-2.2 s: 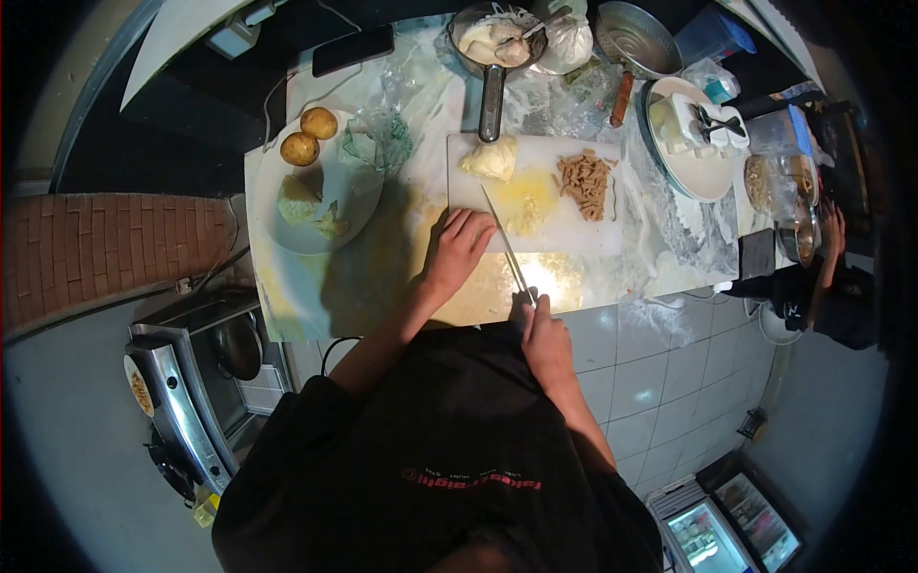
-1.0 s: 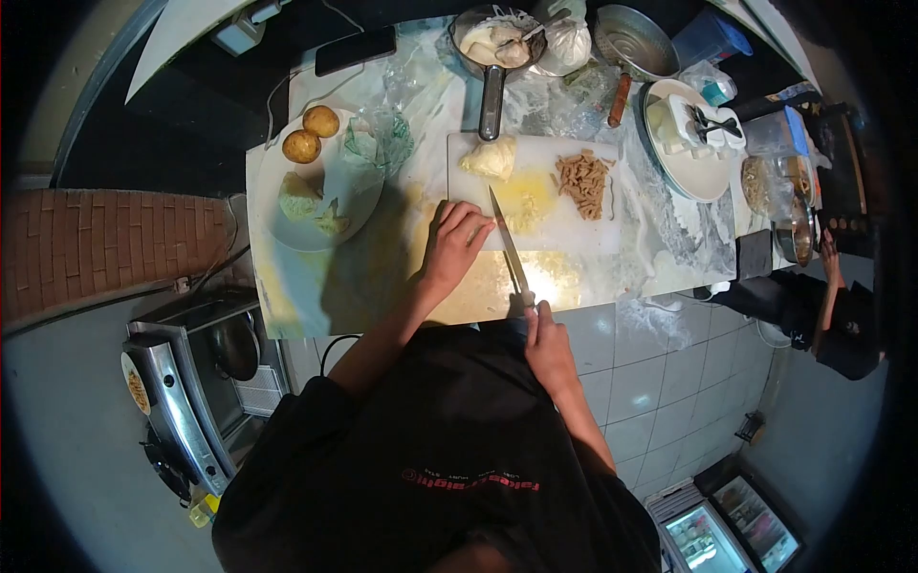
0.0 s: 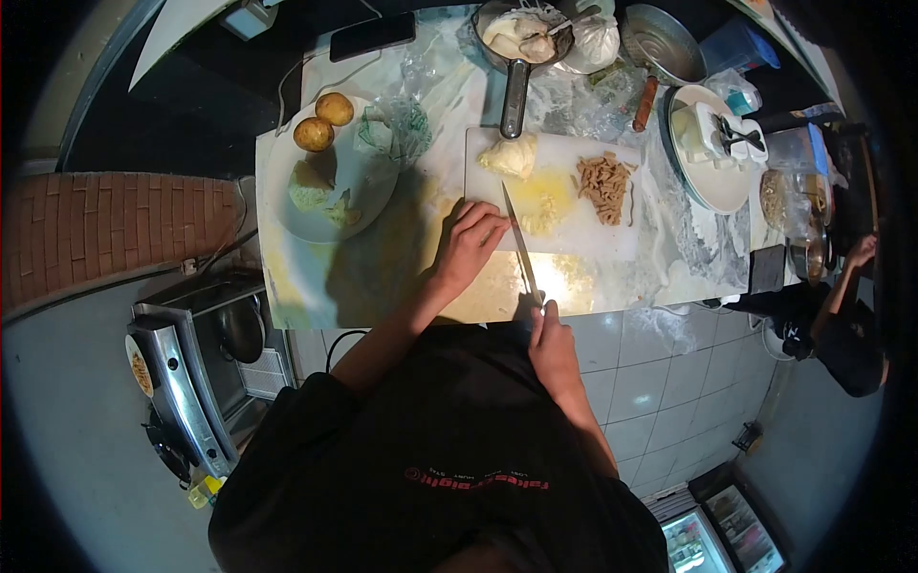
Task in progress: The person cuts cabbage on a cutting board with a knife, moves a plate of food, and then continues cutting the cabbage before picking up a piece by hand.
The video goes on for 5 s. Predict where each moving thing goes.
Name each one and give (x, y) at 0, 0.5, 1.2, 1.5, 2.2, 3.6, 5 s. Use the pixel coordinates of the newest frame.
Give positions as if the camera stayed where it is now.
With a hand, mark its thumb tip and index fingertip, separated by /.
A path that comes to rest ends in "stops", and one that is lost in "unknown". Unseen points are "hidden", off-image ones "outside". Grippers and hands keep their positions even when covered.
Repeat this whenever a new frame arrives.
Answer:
long kitchen knife: (524, 254) (525, 251) (536, 275) (546, 275) (531, 277) (526, 273) (644, 254)
small cabbage piece: hidden hidden hidden hidden (472, 240) (485, 217) (491, 219)
left hand: (504, 227)/(503, 223) (505, 227)/(504, 224) (504, 227)/(501, 222) (504, 229)/(503, 224) (476, 254)/(470, 221) (484, 223)/(482, 207) (496, 237)/(480, 196)
right hand: (536, 311)/(544, 317) (539, 300)/(544, 305) (554, 330)/(564, 335) (558, 330)/(565, 336) (546, 330)/(554, 337) (543, 327)/(550, 336) (644, 311)/(647, 307)

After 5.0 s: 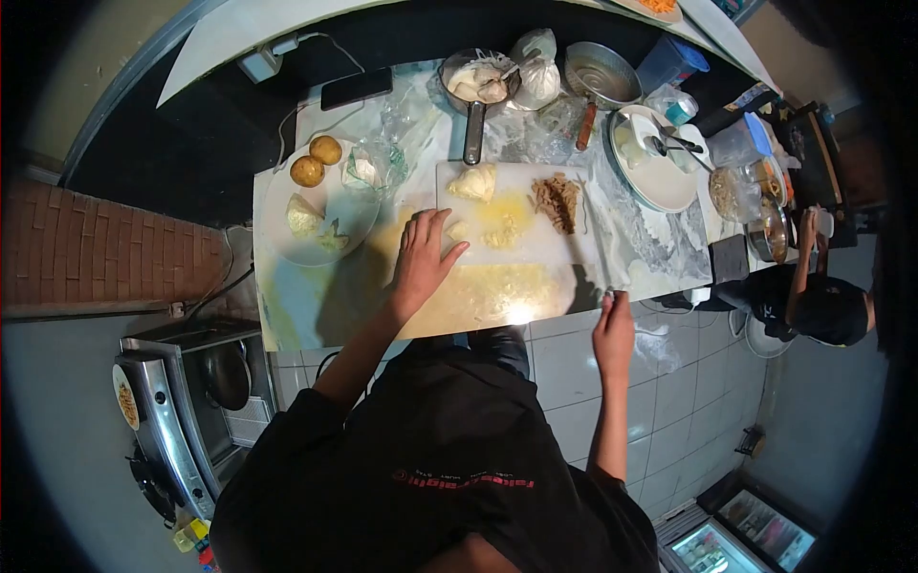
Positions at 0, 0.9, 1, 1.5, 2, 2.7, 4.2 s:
long kitchen knife: (598, 251) (606, 230) stops
bunch of metal spoons and forks: (674, 145) (674, 145) (674, 145) (661, 149) (663, 135) (750, 57) (705, 20)
right hand: (605, 298)/(609, 297) (680, 190)/(690, 158) (687, 171)/(696, 136) (667, 152)/(669, 132) (677, 136)/(676, 130) (758, 95)/(748, 74) (709, 27)/(712, 22)

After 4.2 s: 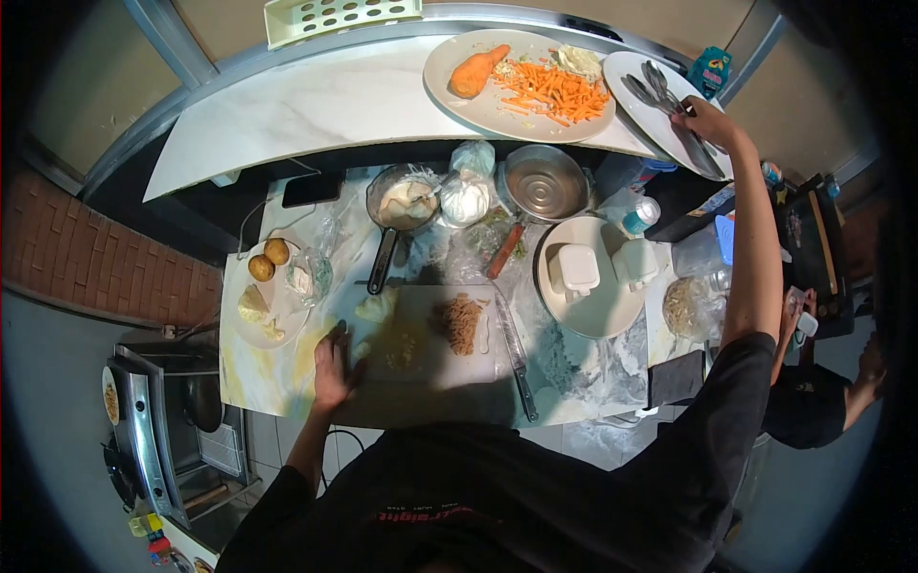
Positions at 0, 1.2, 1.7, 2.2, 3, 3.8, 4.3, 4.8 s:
long kitchen knife: (514, 354) (515, 343) (469, 393) (403, 403) (385, 379) stops
left hand: (363, 362)/(348, 333) (362, 359)/(359, 346) (355, 355)/(353, 343) (352, 354)/(347, 346) (354, 362)/(353, 356) stops
right hand: (668, 119)/(678, 110) (509, 391)/(525, 387) (464, 440)/(470, 433) (421, 446)/(431, 446) (398, 427)/(407, 430) (394, 424)/(405, 427) stops

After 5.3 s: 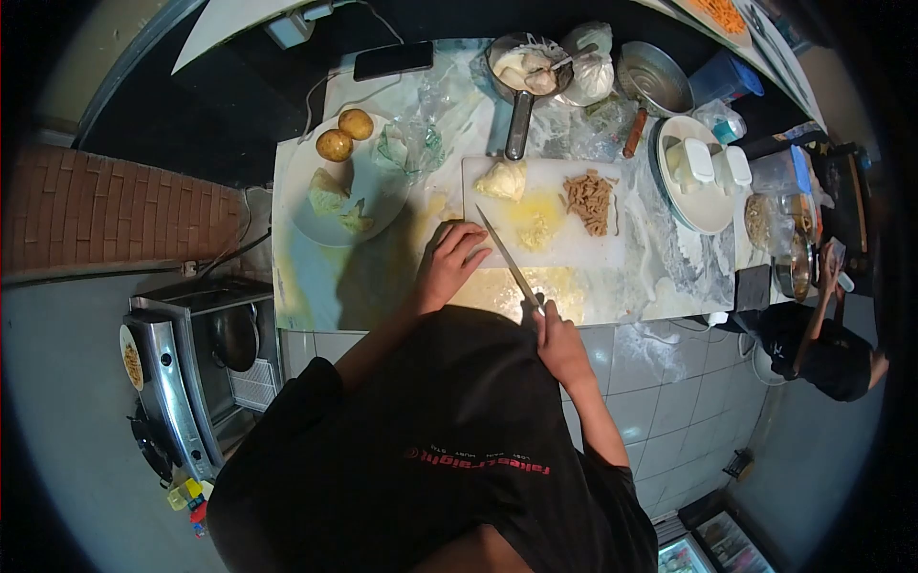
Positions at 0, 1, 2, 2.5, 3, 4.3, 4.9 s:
long kitchen knife: (514, 269) (541, 271) (522, 268) (530, 278) (524, 276) (536, 281) (527, 280)
small cabbage piece: (480, 248) (502, 233) hidden hidden hidden hidden hidden
left hand: (486, 249)/(483, 240) (496, 239)/(502, 233) (491, 242)/(496, 237) (498, 246)/(501, 242) stops
right hand: (537, 315)/(547, 315) (554, 327)/(560, 328) (534, 319)/(546, 321) (543, 330)/(554, 334) stops

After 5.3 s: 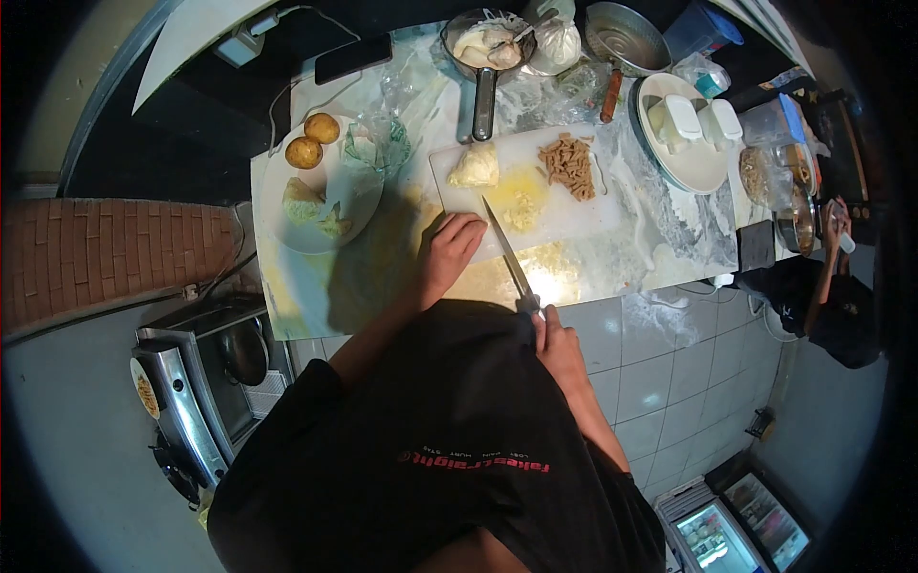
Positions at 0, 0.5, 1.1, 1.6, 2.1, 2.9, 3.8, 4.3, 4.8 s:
small cabbage piece: hidden (467, 235) (463, 232) (467, 233) (475, 231) (488, 229) (493, 229) (490, 234) hidden
left hand: (481, 231)/(483, 227) (482, 227)/(479, 221) (483, 225)/(475, 217) (485, 227)/(479, 217) (494, 229)/(500, 212) (497, 228)/(489, 220) (494, 230)/(494, 227) stops

